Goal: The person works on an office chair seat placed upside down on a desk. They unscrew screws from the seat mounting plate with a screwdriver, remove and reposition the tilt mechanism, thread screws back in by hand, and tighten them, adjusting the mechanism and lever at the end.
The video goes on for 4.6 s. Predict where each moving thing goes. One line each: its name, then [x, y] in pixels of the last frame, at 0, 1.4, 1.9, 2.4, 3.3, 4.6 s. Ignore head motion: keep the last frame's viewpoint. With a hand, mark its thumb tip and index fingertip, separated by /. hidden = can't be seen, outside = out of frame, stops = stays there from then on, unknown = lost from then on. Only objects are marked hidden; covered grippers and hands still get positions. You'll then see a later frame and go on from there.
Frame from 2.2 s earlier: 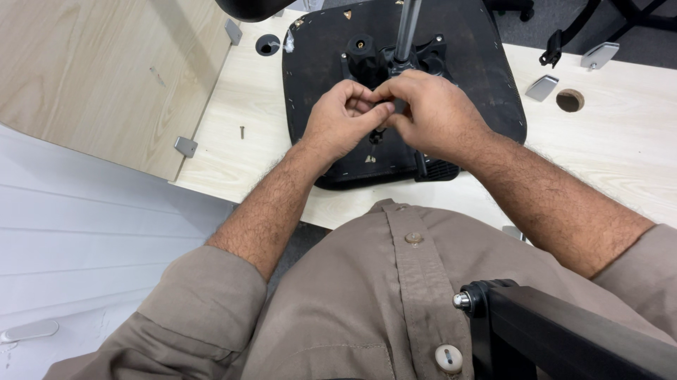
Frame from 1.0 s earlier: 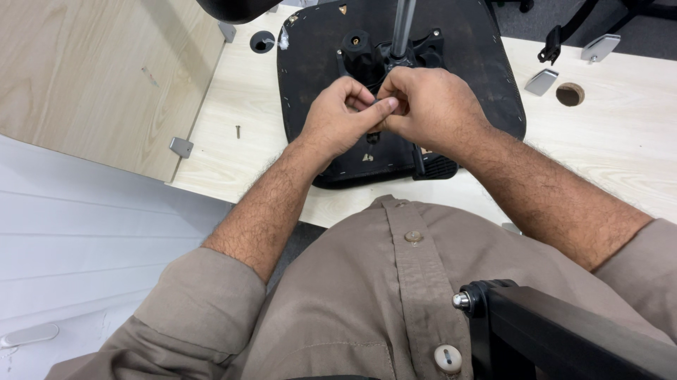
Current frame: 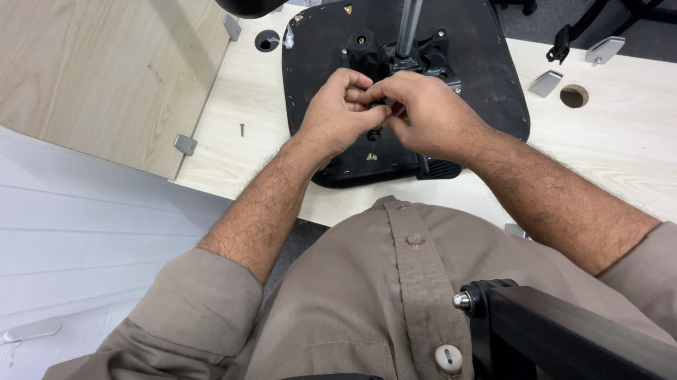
right hand: [380, 123]/[369, 100] [385, 125]/[382, 105] [386, 123]/[379, 100] [380, 131]/[382, 106] [385, 129]/[382, 106] [383, 128]/[378, 101]

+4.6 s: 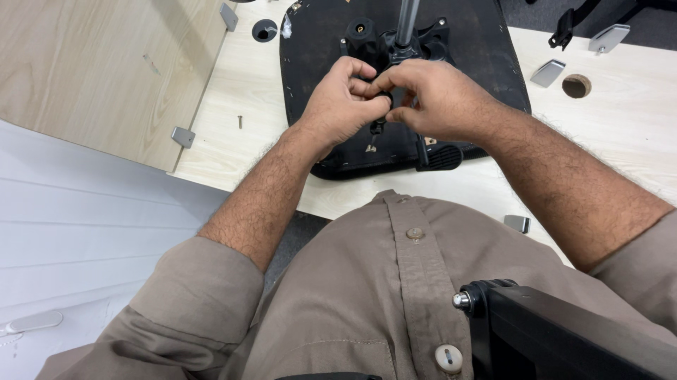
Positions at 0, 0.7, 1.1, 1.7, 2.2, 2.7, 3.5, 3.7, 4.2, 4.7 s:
left hand: [390, 102]/[374, 76] [394, 100]/[370, 98] [393, 101]/[371, 102] [397, 104]/[370, 85] [392, 103]/[372, 92] [398, 107]/[372, 88] [396, 105]/[371, 101] [392, 103]/[371, 97] [388, 98]/[365, 75] [387, 96]/[367, 77]
right hand: [381, 121]/[376, 93] [382, 119]/[391, 96] [383, 120]/[392, 97] [375, 131]/[372, 97] [391, 120]/[379, 86] [381, 127]/[386, 98] [386, 125]/[398, 100] [384, 123]/[382, 90] [381, 114]/[378, 89] [376, 116]/[371, 86]

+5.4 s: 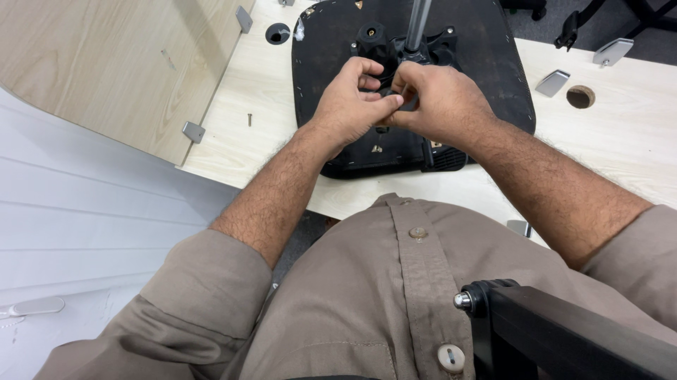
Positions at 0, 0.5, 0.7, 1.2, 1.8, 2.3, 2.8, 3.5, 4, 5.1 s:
black-handled screwdriver: [383, 125] [390, 111] [395, 113] [404, 101] [418, 92] [446, 85] [447, 92] [472, 87] [551, 96] [491, 143]
black office chair: [411, 74] [411, 74] [411, 74] [411, 78] [418, 67] [420, 55] [420, 55] [420, 55] [420, 55] [429, 62]
left hand: [401, 98]/[378, 69] [372, 50]/[344, 42] [331, 17]/[304, 8] outside/[283, 19] outside [262, 138]/[253, 132] [268, 141]/[254, 128] [276, 145]/[270, 140] [296, 132]/[299, 137] [344, 161]/[333, 155]
right hand: [385, 123]/[402, 99] [388, 127]/[394, 96] [392, 130]/[397, 98] [402, 115]/[409, 83] [418, 102]/[430, 71] [452, 86]/[470, 69] [451, 95]/[469, 80] [486, 76]/[501, 66] [566, 59]/[572, 52] [471, 160]/[479, 158]

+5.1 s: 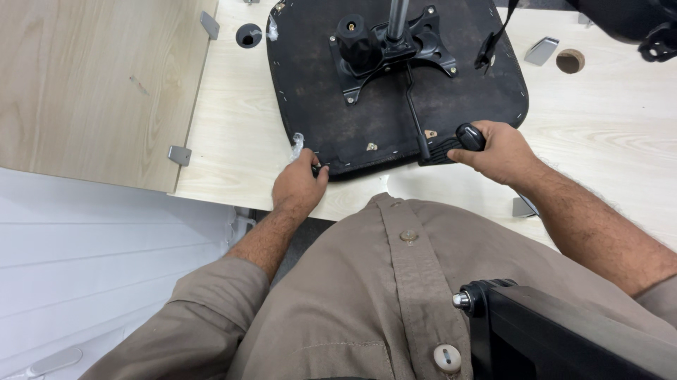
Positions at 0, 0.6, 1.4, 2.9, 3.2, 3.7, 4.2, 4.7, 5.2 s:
black-handled screwdriver: [470, 137] [409, 145] [413, 150] [437, 120] [439, 120] [441, 116] [442, 117] [443, 115] [444, 96]
black office chair: [394, 68] [374, 65] [371, 79] [366, 67] stops
left hand: [325, 170]/[314, 165] [334, 163]/[325, 167] [491, 18]/[489, 38] [384, 128]/[380, 128] [396, 139]/[386, 134] [384, 130]/[389, 127] [384, 148]/[386, 147] [389, 152]/[388, 143] [389, 150]/[389, 142]
right hand: [452, 157]/[460, 153] [393, 166]/[405, 158] [393, 170]/[410, 167] [424, 134]/[434, 122] [427, 134]/[437, 123] [429, 131]/[439, 118] [430, 131]/[439, 118] [430, 130]/[441, 116] [433, 92]/[439, 70]

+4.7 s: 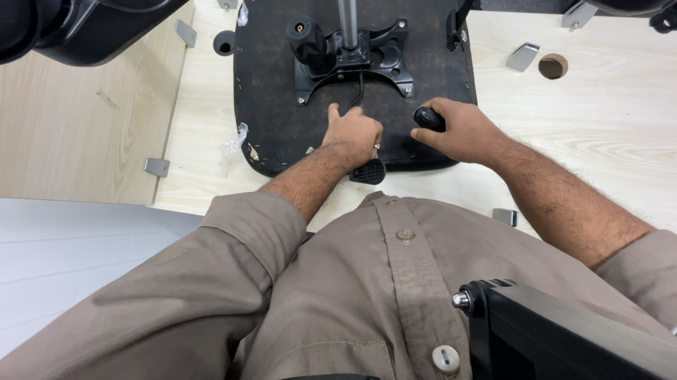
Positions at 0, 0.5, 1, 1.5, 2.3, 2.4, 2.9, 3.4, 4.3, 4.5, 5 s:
black-handled screwdriver: [428, 119] [428, 100] [405, 103] [390, 107] [373, 109] [373, 110] [374, 116] [373, 119] stops
left hand: [376, 156]/[375, 147] [375, 154]/[375, 146] [376, 153]/[375, 148] [374, 151]/[374, 137] [380, 73]/[361, 81] [382, 76]/[361, 82] [388, 92]/[363, 65] [385, 99]/[363, 63] [382, 100]/[364, 77] [381, 104]/[365, 82] [379, 99]/[362, 67]
right hand: [416, 133]/[426, 121] [417, 96]/[423, 74] [403, 108]/[408, 80] [383, 122]/[387, 87] [377, 117]/[379, 73] [375, 118]/[383, 78] [372, 122]/[382, 84] [376, 118]/[383, 85] [379, 112]/[376, 82] [375, 113]/[382, 82] [367, 121]/[369, 81]

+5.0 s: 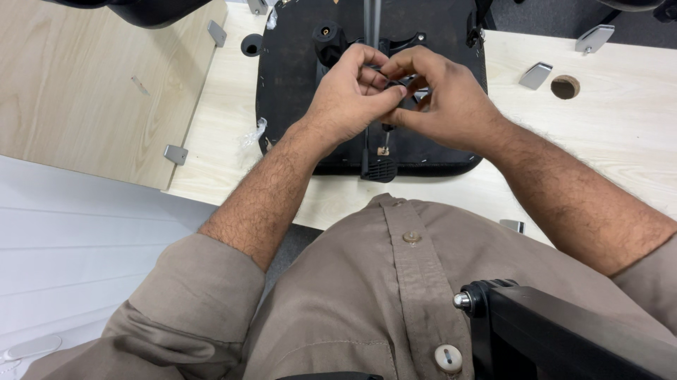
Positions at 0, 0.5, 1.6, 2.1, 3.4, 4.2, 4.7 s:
left hand: [400, 94]/[384, 63] [398, 91]/[384, 75] [400, 100]/[385, 78] [398, 95]/[386, 62] [397, 92]/[380, 63] [400, 99]/[382, 72] [401, 99]/[385, 66]
right hand: [387, 114]/[392, 76] [390, 113]/[390, 80] [394, 113]/[396, 86] [391, 110]/[385, 80] [392, 106]/[387, 78] [388, 111]/[382, 83] [388, 114]/[379, 87]

